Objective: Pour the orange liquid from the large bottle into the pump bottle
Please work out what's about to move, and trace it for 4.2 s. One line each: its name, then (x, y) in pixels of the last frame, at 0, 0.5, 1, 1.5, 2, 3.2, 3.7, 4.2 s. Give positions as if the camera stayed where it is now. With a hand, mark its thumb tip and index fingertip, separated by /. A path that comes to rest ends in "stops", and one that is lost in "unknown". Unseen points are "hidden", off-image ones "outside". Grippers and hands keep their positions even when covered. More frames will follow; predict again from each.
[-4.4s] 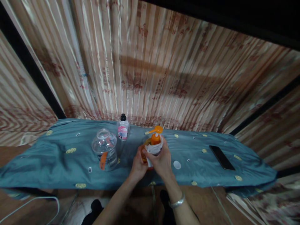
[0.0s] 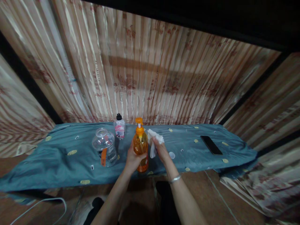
orange pump bottle: (141, 146) (148, 144) (143, 145) (133, 143) (138, 138) (171, 121) (171, 122) (170, 124)
white tissue: (155, 139) (156, 140) (158, 141) (153, 153) stops
left hand: (142, 144)/(140, 139) (148, 147)/(144, 139) (141, 144)/(139, 139) (133, 142)/(131, 138) (141, 150)/(135, 136) (167, 136)/(165, 134) (168, 139)/(166, 137) (148, 152)/(146, 148)

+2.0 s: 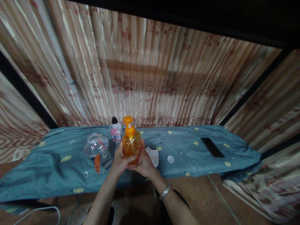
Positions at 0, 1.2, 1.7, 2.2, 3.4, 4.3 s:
orange pump bottle: (132, 144) (169, 124) (169, 124) stops
small clear bottle with pink label: (116, 132) (116, 132) (116, 132) (116, 132) (118, 134) (154, 144)
black bottle cap: (114, 120) (114, 120) (114, 120) (114, 120) (117, 122) (158, 130)
left hand: (136, 155)/(131, 140) (166, 138)/(164, 136) (167, 142)/(165, 140) (146, 156)/(144, 152) (133, 161)/(121, 147) (146, 158)/(142, 152)
right hand: (123, 168)/(132, 141) (160, 133)/(172, 127) (160, 133)/(174, 127) (156, 149)/(163, 141) (115, 133)/(120, 127) (153, 141)/(158, 138)

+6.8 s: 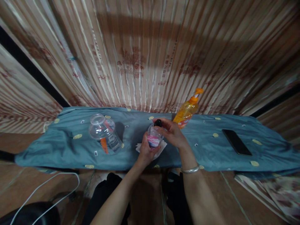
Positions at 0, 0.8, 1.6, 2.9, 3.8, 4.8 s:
black bottle cap: (158, 123) (158, 125) (158, 125) (158, 124) (177, 120) (174, 144)
right hand: (153, 127)/(153, 123) (152, 130)/(155, 124) (151, 130)/(155, 121) (150, 129)/(158, 122) (172, 125)/(172, 119) (164, 142)/(168, 128)

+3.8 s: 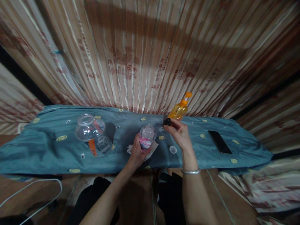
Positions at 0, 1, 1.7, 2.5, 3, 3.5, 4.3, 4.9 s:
black bottle cap: (167, 122) (164, 144) stops
large clear bottle with orange-striped label: (93, 135) (93, 135) (93, 135) (95, 134) (99, 134) (104, 139) (99, 138) (100, 139)
right hand: (163, 127)/(163, 121) (155, 143)/(160, 129) (145, 144)/(151, 141) (143, 149)/(150, 137) (127, 164)/(139, 136) (89, 146)/(112, 121) (121, 143)/(155, 112) (141, 140)/(146, 126)

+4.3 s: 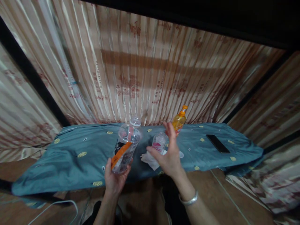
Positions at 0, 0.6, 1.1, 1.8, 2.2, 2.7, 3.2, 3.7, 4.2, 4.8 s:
large clear bottle with orange-striped label: (126, 147) (126, 148) (129, 148) (128, 150) (126, 151) (127, 152) (128, 153) (129, 153) stops
left hand: (113, 156)/(119, 153) (112, 156)/(115, 154) (116, 155)/(114, 154) (114, 158)/(111, 156) (113, 158)/(109, 153) (115, 159)/(107, 153) (115, 160)/(103, 152) (116, 161)/(101, 151) (116, 161)/(107, 155) (120, 162)/(112, 156)
right hand: (147, 147)/(166, 122) (155, 146)/(155, 135) unknown

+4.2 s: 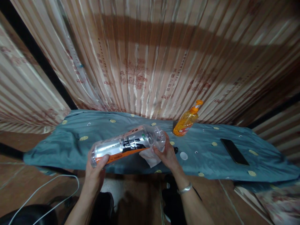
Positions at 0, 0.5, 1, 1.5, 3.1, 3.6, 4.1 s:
left hand: (108, 153)/(102, 144) (111, 156)/(106, 146) (112, 158)/(107, 153) (109, 160)/(104, 153) unknown

